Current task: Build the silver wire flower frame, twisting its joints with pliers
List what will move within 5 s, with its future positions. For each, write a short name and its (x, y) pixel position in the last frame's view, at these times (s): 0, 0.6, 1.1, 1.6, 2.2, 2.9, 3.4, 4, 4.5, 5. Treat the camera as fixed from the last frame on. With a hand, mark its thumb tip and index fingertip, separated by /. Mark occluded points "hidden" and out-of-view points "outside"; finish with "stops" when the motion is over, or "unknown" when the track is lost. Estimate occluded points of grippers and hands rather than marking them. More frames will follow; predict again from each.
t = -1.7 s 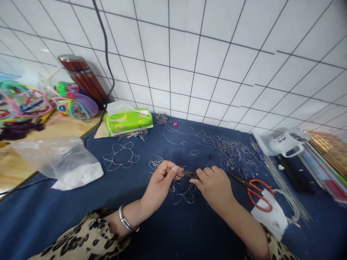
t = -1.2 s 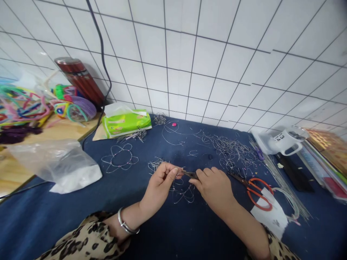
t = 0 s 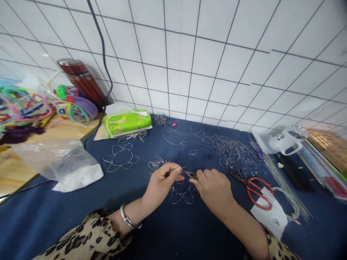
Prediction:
silver wire flower frame: (182, 186) (181, 186) (180, 189) (179, 190) (178, 191) (179, 191) (180, 195) (180, 195) (178, 194) (181, 186)
yellow-handled pliers: (196, 176) (196, 176) (196, 177) (195, 178) (194, 180) (194, 180) (194, 181) (195, 181) (193, 185) (200, 174)
right hand: (193, 180)/(200, 179) (194, 180)/(200, 179) (193, 182)/(199, 176) (193, 182)/(197, 173) (192, 185)/(197, 181) (191, 185)/(195, 178) (192, 187)/(196, 181) (193, 186)/(198, 180) (192, 187)/(197, 182) (195, 179)/(199, 173)

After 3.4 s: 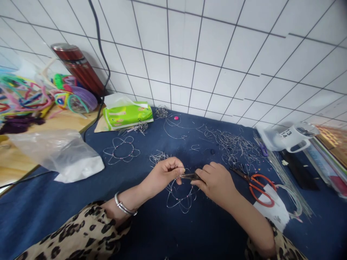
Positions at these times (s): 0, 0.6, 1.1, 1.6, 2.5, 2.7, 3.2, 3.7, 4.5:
silver wire flower frame: (182, 190) (181, 190) (180, 189) (183, 181) (181, 175) (182, 175) (183, 175) (181, 177) (182, 180)
yellow-handled pliers: (196, 176) (197, 176) (195, 180) (203, 170) (184, 193) (184, 192) (185, 192) (185, 196) (187, 191)
left hand: (185, 169)/(183, 172) (184, 169)/(183, 172) (184, 168)/(182, 170) (179, 163)/(179, 165) (173, 163)/(174, 164) (175, 164)/(175, 165) (175, 165)/(176, 165) (175, 165)/(177, 167) (178, 168)/(176, 169)
right hand: (194, 182)/(198, 176) (195, 181)/(200, 175) (194, 182)/(199, 177) (198, 175)/(201, 169) (186, 181)/(175, 198) (187, 180)/(175, 197) (189, 179)/(176, 199) (189, 179)/(178, 201) (184, 186)/(181, 200)

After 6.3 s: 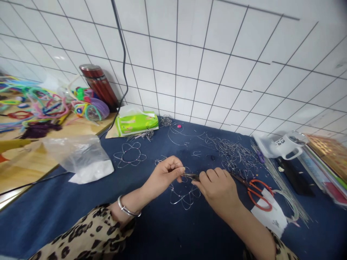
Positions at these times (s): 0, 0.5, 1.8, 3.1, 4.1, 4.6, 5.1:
left hand: (185, 168)/(182, 171) (186, 170)/(183, 171) (186, 174)/(187, 171) (187, 173)/(187, 171) (188, 173)/(185, 171) (189, 174)/(187, 173) (189, 176)/(187, 175)
right hand: (197, 182)/(204, 180) (196, 184)/(203, 180) (196, 183)/(207, 190) (199, 183)/(206, 190) (198, 180)/(206, 181) (197, 182)/(205, 184) (198, 182)/(206, 184)

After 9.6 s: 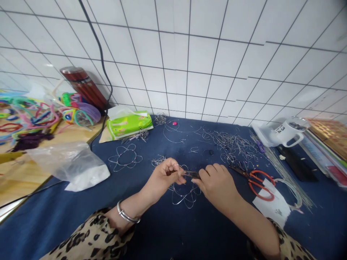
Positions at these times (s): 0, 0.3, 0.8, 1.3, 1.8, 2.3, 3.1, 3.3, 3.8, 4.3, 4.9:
silver wire flower frame: (185, 187) (185, 187) (185, 186) (185, 186) (185, 186) (185, 186) (186, 179) (186, 178) (186, 178) (187, 181) (187, 182)
right hand: (196, 180)/(203, 179) (196, 180)/(203, 179) (195, 179)/(202, 179) (196, 179)/(202, 180) (195, 179)/(202, 178) (196, 179)/(202, 175) (197, 176)/(202, 171) (196, 175)/(201, 172) (194, 176)/(201, 180) (195, 177)/(203, 180) (197, 178)/(203, 178)

